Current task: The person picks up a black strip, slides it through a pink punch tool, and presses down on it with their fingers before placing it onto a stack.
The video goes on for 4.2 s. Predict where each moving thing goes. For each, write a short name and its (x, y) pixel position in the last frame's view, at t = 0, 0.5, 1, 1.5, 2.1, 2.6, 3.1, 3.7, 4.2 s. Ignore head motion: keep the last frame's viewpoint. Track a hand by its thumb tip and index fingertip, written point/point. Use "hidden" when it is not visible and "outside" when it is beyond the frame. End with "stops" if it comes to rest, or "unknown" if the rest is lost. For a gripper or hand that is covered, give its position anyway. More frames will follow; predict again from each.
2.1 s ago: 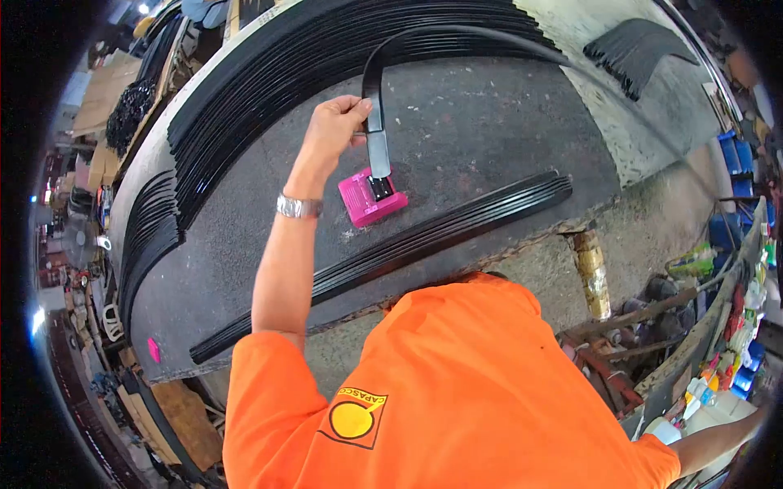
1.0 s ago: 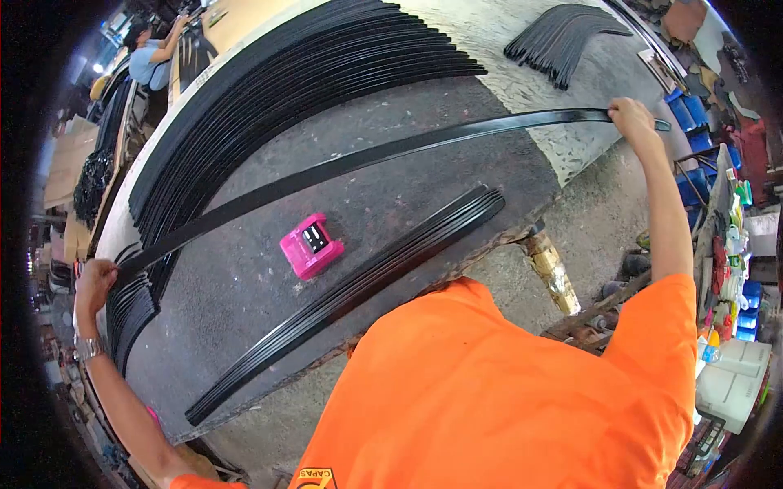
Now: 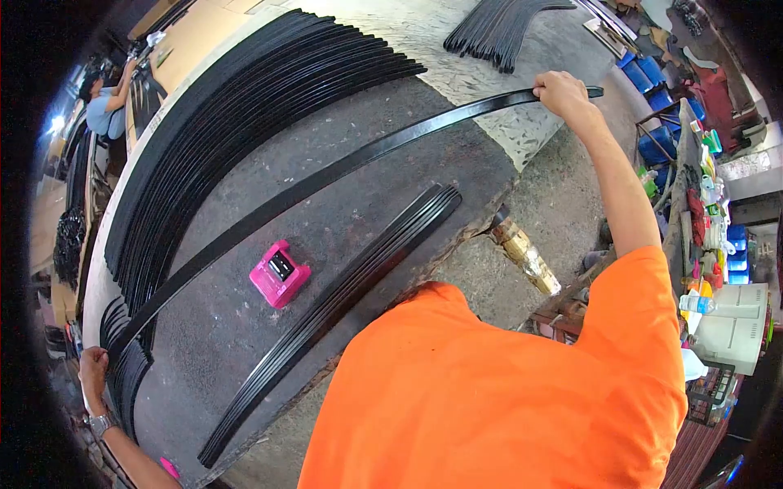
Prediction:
long black strip: (330, 174) (209, 277) hidden hidden (254, 297) (317, 226) (403, 167) (489, 154) (385, 163)
left hand: (102, 357)/(100, 352) (122, 457)/(121, 460) unknown
right hand: (537, 91)/(537, 88) (353, 179)/(357, 175) unknown

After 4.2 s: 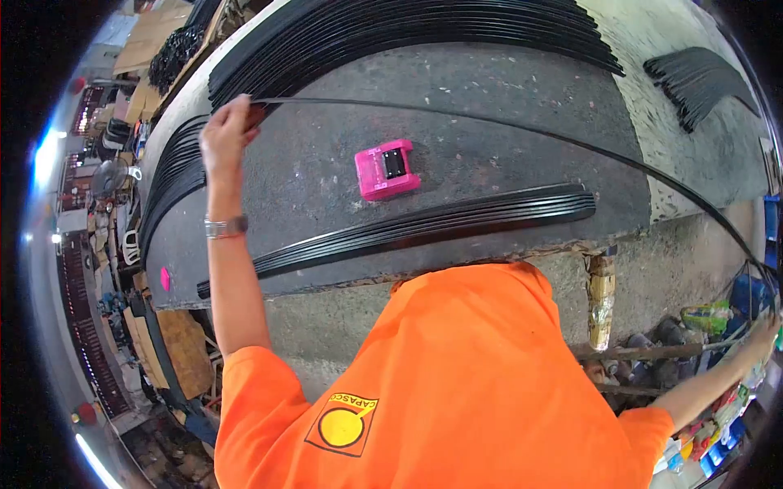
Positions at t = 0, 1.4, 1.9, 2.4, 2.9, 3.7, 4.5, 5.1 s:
long black strip: (563, 138) (326, 122) (326, 122) (326, 122) (326, 122) (305, 133) (303, 138) (310, 136)
left hand: (246, 100)/(250, 99) (285, 213)/(258, 214) (286, 213)/(256, 214) unknown

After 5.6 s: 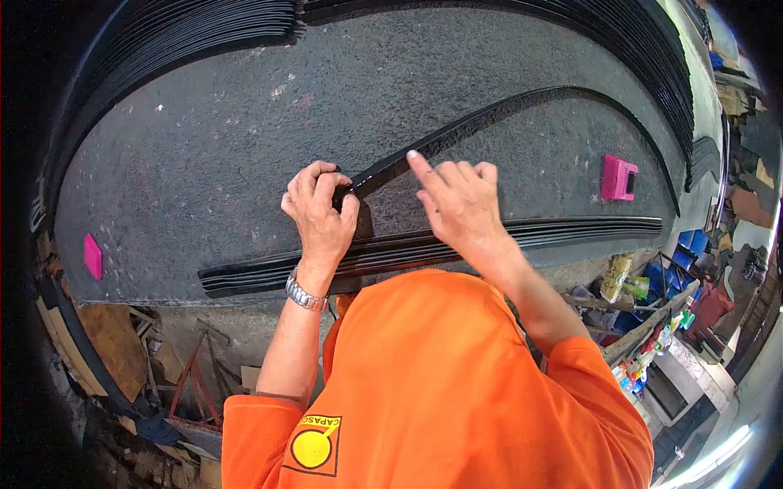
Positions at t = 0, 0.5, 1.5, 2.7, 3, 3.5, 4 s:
long black strip: (560, 92) (558, 92) (564, 91) (565, 91) (558, 92) (567, 91) (577, 92)
right hand: (427, 195)/(414, 159) (406, 208)/(384, 177) (458, 173)/(447, 138) (456, 177)/(456, 131) (430, 197)/(418, 155) (441, 190)/(431, 148) (465, 169)/(462, 129)

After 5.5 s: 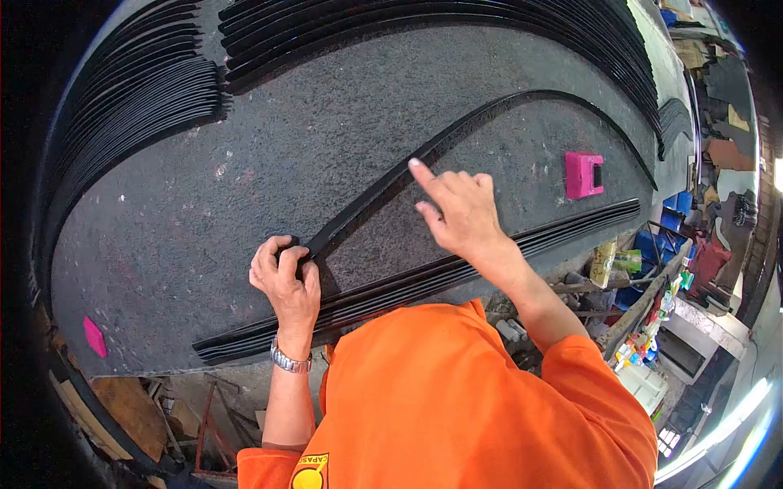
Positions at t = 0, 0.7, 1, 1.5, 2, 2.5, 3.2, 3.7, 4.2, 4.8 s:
long black strip: (520, 97) (540, 97) (558, 100) (560, 107) (510, 118) (497, 124) (507, 120) (524, 112) stops
left hand: (303, 265)/(303, 251) (306, 257)/(301, 241) (347, 219)/(345, 193) (349, 213)/(358, 197) stops
right hand: (424, 209)/(415, 166) (475, 202)/(484, 164) (575, 206)/(583, 186) (601, 199)/(603, 183) (467, 216)/(472, 175) (434, 211)/(428, 172) (441, 203)/(442, 162) (486, 171)/(496, 134) (501, 157)/(512, 122) (494, 165)/(506, 127)

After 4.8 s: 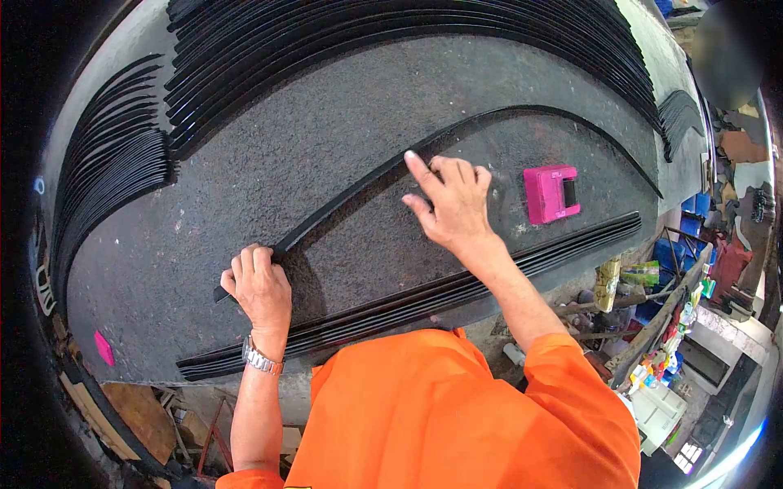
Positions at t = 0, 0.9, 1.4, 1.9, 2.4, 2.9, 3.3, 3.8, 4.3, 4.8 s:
long black strip: (440, 133) (437, 134) (432, 137) (443, 133) (453, 130) (444, 132) (450, 131) (433, 169) (437, 168) (440, 167)
left hand: (267, 265)/(269, 253) (267, 265)/(268, 253) (267, 266)/(268, 254) (268, 265)/(269, 253) (269, 266)/(270, 253) (295, 246)/(286, 220) (344, 188)/(346, 174) (312, 235)/(319, 220) stops
right hand: (411, 201)/(412, 158) (424, 190)/(429, 146) (356, 250)/(342, 209) (388, 227)/(391, 179) (438, 182)/(448, 139) (464, 176)/(485, 136) (470, 191)/(495, 150) (432, 234)/(441, 189) (419, 227)/(423, 181) (428, 220)/(433, 175)

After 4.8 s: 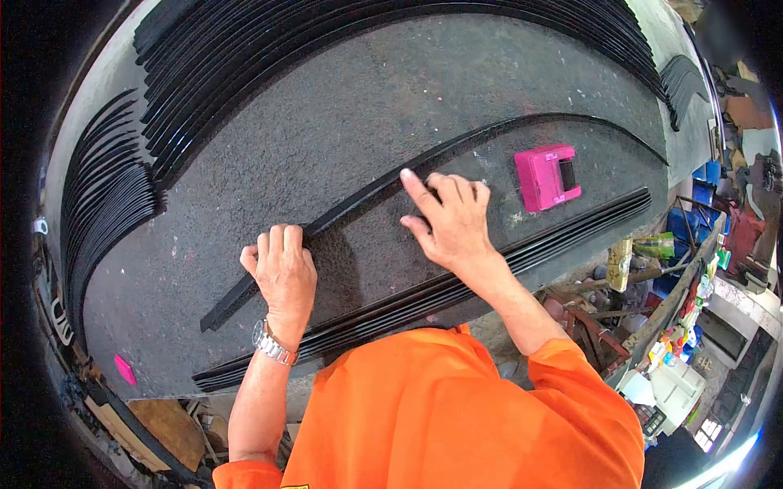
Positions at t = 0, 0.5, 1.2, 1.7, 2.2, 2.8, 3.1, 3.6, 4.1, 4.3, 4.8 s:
long black strip: (416, 164) (416, 164) (434, 155) (436, 155) (411, 168) (414, 168) (418, 165) (432, 157) (432, 151) (438, 147) (455, 147)
right hand: (410, 222)/(407, 175) (411, 222)/(408, 176) (440, 197)/(452, 151) (416, 218)/(419, 172) (405, 225)/(405, 179) (408, 225)/(405, 183) (433, 207)/(437, 163) (430, 207)/(435, 163) (467, 203)/(483, 167) (467, 215)/(480, 186) (470, 253)/(472, 232)

